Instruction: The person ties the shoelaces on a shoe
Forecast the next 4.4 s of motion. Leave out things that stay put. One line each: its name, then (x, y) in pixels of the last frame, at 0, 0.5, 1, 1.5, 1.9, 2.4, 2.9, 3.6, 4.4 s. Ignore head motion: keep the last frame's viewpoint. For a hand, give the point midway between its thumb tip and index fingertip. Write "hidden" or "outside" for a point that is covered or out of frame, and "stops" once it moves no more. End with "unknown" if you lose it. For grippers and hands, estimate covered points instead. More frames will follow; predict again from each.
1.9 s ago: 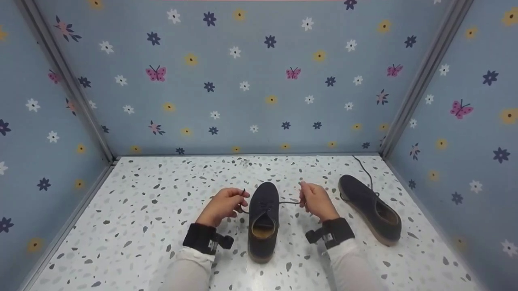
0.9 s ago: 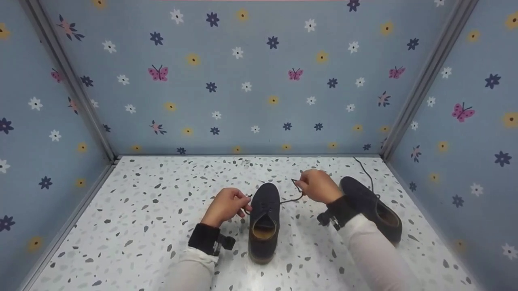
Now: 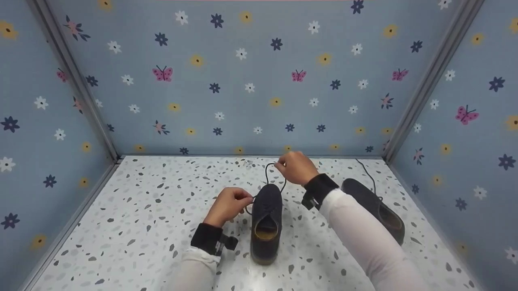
dark shoelace: (268, 201) (260, 202) (261, 202) (256, 201) stops
left hand: (246, 196) (245, 196) (245, 196) (242, 194) (242, 193) (237, 190) (229, 187) (234, 193) (224, 183)
right hand: (271, 165) (262, 171) (265, 185) (253, 209) (255, 211) (259, 203) (262, 201) (262, 200) (266, 192)

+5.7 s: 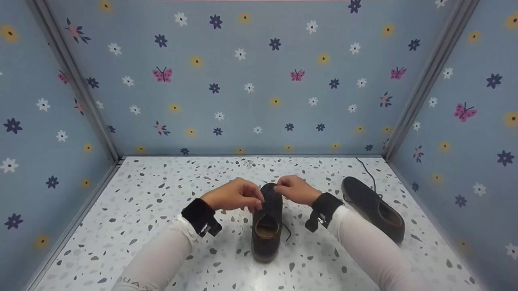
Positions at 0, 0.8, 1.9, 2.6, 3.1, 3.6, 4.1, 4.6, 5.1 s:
left hand: (255, 200) (253, 186) (258, 188) (254, 188) (255, 189) (257, 190) (254, 191) (251, 194) (247, 196)
right hand: (271, 187) (269, 187) (271, 189) (266, 213) (267, 208) (270, 204) stops

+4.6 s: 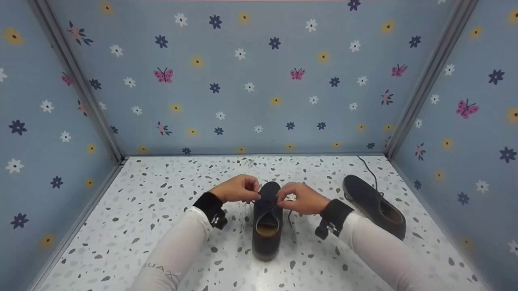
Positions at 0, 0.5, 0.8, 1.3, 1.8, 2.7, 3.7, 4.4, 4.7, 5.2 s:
left hand: (252, 192) (248, 194) (247, 197) (246, 199) (246, 200) (247, 203) (258, 204) (258, 206) (255, 195) (253, 189)

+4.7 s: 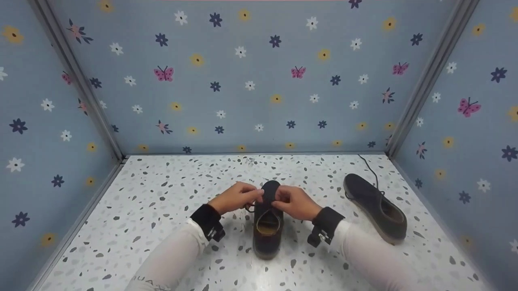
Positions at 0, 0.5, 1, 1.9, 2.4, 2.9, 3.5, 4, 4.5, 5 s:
right hand: (270, 199) (268, 198) (268, 198) (270, 200) (275, 202) (274, 212) (272, 206) (275, 196) (278, 192) (280, 192)

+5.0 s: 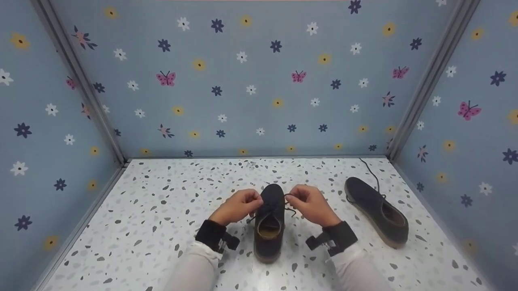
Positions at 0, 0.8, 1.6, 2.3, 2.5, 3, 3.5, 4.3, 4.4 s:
left hand: (256, 200) (253, 202) (248, 200) (243, 202) (241, 202) (237, 203) (237, 200) (252, 185) (252, 184)
right hand: (281, 196) (289, 198) (291, 199) (294, 202) (296, 201) (297, 200) (297, 198) (285, 189) (285, 189)

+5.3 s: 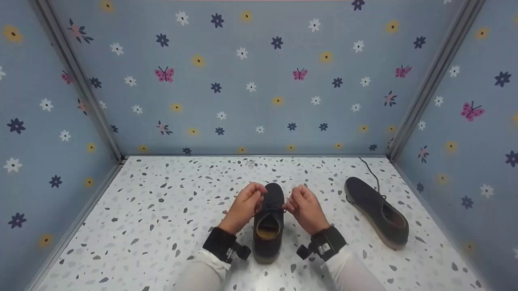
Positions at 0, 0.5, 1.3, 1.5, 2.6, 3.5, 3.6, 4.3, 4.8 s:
left hand: (257, 188) (258, 193) (257, 193) (253, 190) (255, 214) (254, 216) (254, 216) (254, 216) (250, 205)
right hand: (289, 189) (290, 189) (290, 190) (290, 189) (298, 197) (301, 192) (307, 190) (341, 186) (367, 186)

